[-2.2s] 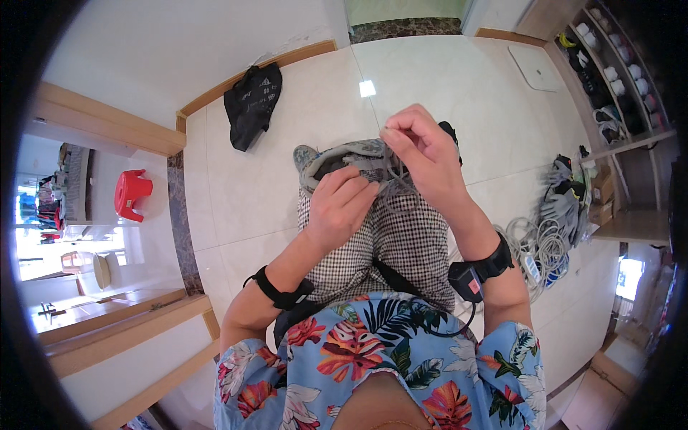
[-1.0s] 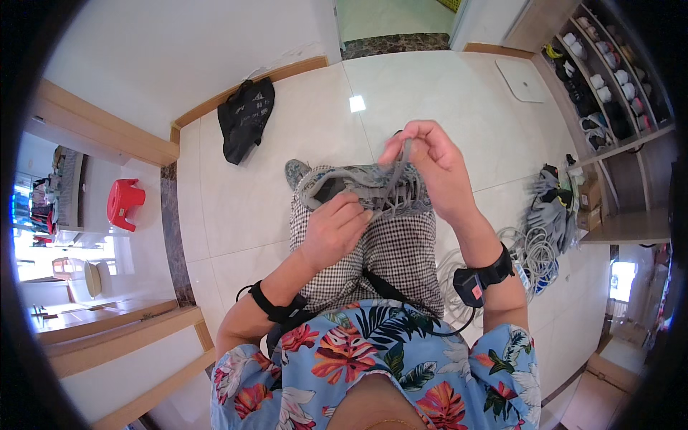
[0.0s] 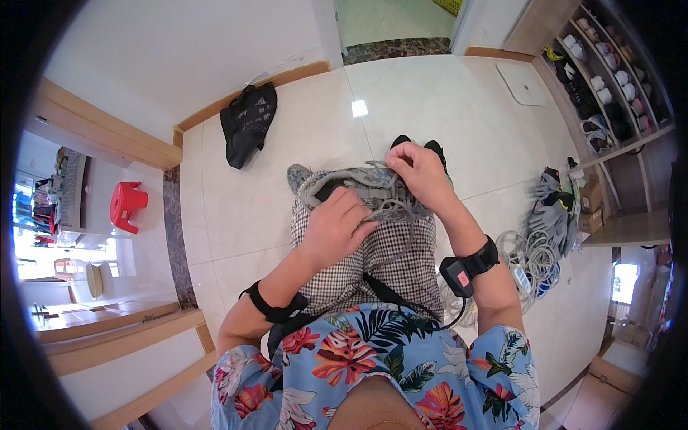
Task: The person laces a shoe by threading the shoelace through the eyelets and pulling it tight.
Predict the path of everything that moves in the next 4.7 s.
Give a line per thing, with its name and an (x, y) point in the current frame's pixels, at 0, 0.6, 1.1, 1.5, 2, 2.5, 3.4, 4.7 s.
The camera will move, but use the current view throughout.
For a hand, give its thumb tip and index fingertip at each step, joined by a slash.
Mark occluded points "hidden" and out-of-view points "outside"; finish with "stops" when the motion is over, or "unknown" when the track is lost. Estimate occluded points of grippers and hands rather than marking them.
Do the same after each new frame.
gray camouflage shoe: (370, 191) (388, 209) (388, 209) (388, 209) (383, 204) (379, 207) (378, 209) (372, 207)
gray shoelace: (390, 193) (397, 159) (398, 158) (414, 156) (394, 199) (389, 208) (388, 214) (377, 196)
left hand: (372, 225)/(367, 214) (396, 186)/(402, 177) (399, 174)/(396, 148) (394, 160)/(395, 142) (361, 198)/(368, 185) (362, 198)/(367, 189) (358, 210)/(360, 207) (363, 183)/(367, 173)
right hand: (387, 157)/(389, 160) (403, 144)/(400, 125) (426, 138)/(424, 128) (458, 134)/(454, 118) (408, 179)/(405, 169) (391, 187)/(388, 178) (399, 201)/(397, 194) (386, 193)/(384, 177)

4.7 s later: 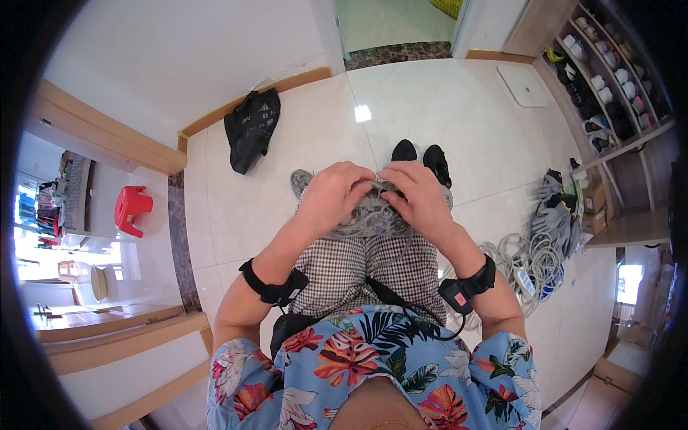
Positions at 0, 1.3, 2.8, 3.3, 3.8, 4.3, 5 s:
gray camouflage shoe: (372, 210) (366, 183) (376, 205) (332, 222) (340, 222) (344, 221) (353, 218)
gray shoelace: (378, 199) (378, 215) (386, 199) (387, 192) (381, 209) (358, 238) (382, 209)
left hand: (364, 187)/(368, 176) (347, 171)/(342, 163) (387, 219)/(390, 199) (379, 202)/(383, 196) (377, 217)/(373, 214) (371, 217)/(363, 234) (373, 212)/(377, 204)
right hand: (387, 197)/(385, 181) (399, 276)/(399, 279) (393, 196)/(389, 203) (380, 208)/(375, 167) (386, 204)/(386, 208) (363, 250)/(369, 246) (390, 211)/(388, 210)

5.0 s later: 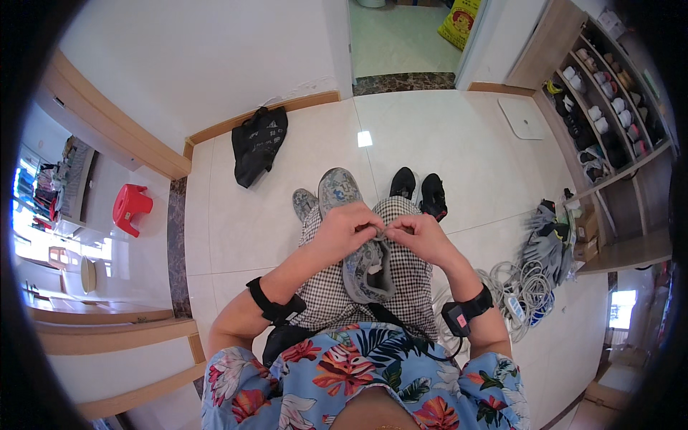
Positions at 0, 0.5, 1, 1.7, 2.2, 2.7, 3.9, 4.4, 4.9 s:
gray camouflage shoe: (355, 236) (355, 226) (350, 235) (349, 244) (349, 246) (349, 247) (355, 250) (343, 264) (350, 207)
gray shoelace: (382, 231) (378, 228) (376, 232) (375, 234) (377, 238) (378, 239) (393, 238) (396, 232) hidden
left hand: (373, 233)/(378, 226) (375, 234)/(374, 224) (373, 232)/(368, 226) (370, 231)/(366, 222) (374, 234)/(367, 229) (374, 233)/(372, 226) (379, 247)/(382, 238) (390, 242)/(389, 227) (372, 165)/(368, 166)
right hand: (389, 234)/(387, 233) (386, 226)/(388, 220) (383, 241)/(383, 231) (382, 238)/(384, 232) (381, 243)/(385, 239) (386, 242)/(388, 238) (401, 241)/(403, 241) (402, 232)/(403, 234) (378, 207)/(398, 175)

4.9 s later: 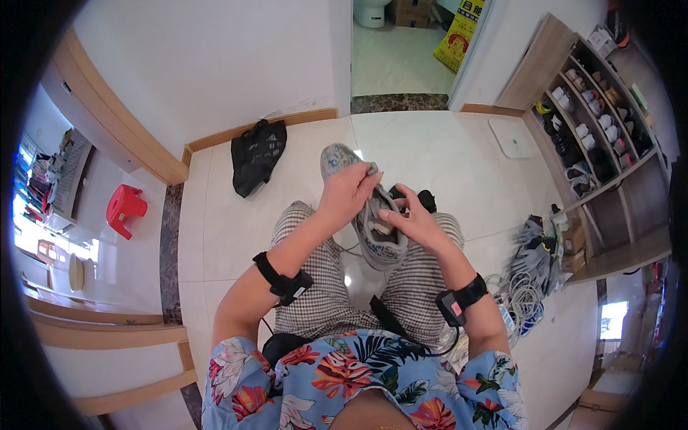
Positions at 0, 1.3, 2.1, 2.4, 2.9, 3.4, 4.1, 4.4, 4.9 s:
gray camouflage shoe: (364, 205) (359, 191) stops
gray camouflage shoe: (304, 214) (304, 214) (304, 214) (304, 214) (301, 214) (320, 172) (364, 151) (378, 216) (379, 252)
gray shoelace: hidden (357, 228) (364, 246) (365, 250) (337, 233) (342, 185) (417, 155) (425, 177) (439, 177)
left hand: (376, 176)/(372, 177) (354, 204)/(354, 207) (336, 170)/(339, 172) (331, 165)/(336, 168) (329, 162)/(333, 164) (333, 169)/(318, 163) (360, 184)/(332, 142) (371, 253)/(346, 200) (357, 285)/(351, 240)
right hand: (379, 215)/(397, 188) (362, 218)/(372, 209) (349, 263)/(349, 256) (350, 263)/(352, 259) (336, 238)/(344, 239) (352, 200)/(358, 205) (431, 168)/(420, 171) (410, 187)/(414, 178) (421, 191)/(411, 188)

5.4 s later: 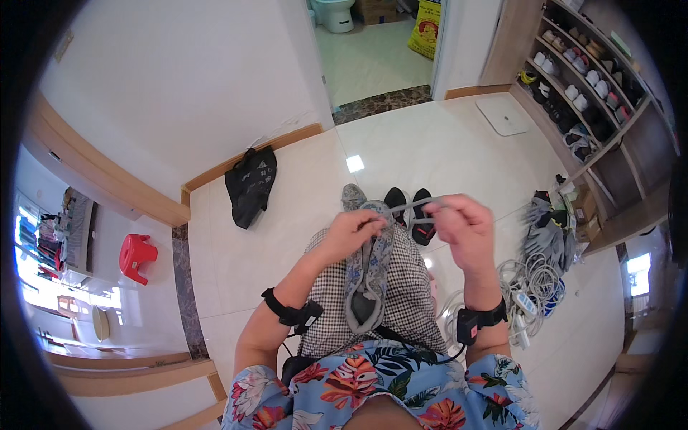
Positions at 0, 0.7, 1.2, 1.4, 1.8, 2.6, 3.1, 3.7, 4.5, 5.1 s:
gray shoelace: (412, 204) (394, 198) (418, 198) (401, 207) (369, 212) (386, 210) (380, 230) stops
left hand: (378, 224)/(384, 223) (389, 222)/(392, 201) (365, 245)/(370, 234) (354, 219)/(364, 226) (359, 193)/(371, 197) (351, 213)/(359, 208) (350, 223)/(356, 218) (365, 246)/(367, 242) (373, 251)/(375, 240) (376, 252)/(376, 244)
right hand: (437, 218)/(425, 207) (402, 205)/(392, 210) (452, 164)/(439, 163) (415, 191)/(417, 187) (375, 240)/(371, 238) (401, 214)/(399, 209) (390, 236)/(392, 232) (396, 241)/(394, 232) (400, 245)/(394, 236) (400, 245)/(396, 240)

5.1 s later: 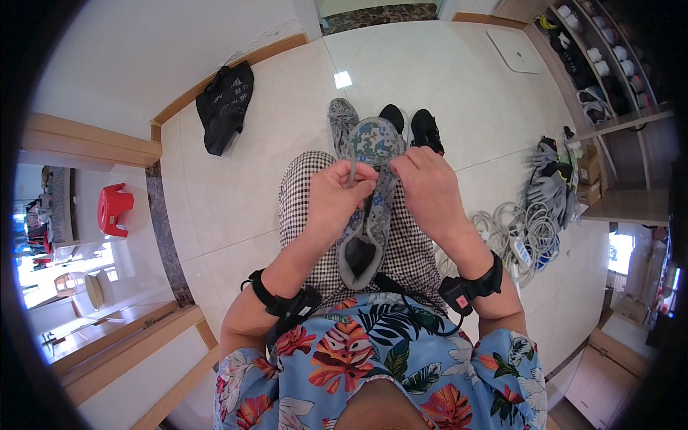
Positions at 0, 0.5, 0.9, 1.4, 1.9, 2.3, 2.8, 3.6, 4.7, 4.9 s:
gray camouflage shoe: (370, 206) (371, 207) (371, 207) (379, 208) (379, 209) (375, 210) (354, 217) stops
gray shoelace: (378, 163) (376, 169) (360, 165) (366, 144) (372, 151) (370, 151) (341, 179) (352, 189) (370, 137) (396, 131)
left hand: (372, 184)/(373, 174) (376, 184)/(378, 177) (369, 177)/(375, 173) (377, 176)/(378, 165) (389, 185)/(385, 180) (381, 183)/(378, 176) (346, 205)/(340, 204) (354, 202)/(354, 173) (350, 169)/(357, 165) (352, 188)/(342, 174)
right hand: (405, 178)/(401, 172) (393, 189)/(403, 166) (372, 202)/(396, 156) (404, 206)/(407, 158) (409, 205)/(408, 157) (400, 207)/(400, 160) (378, 206)/(368, 174) (361, 235)/(350, 227) (366, 133)/(357, 122) (423, 123)/(419, 120)

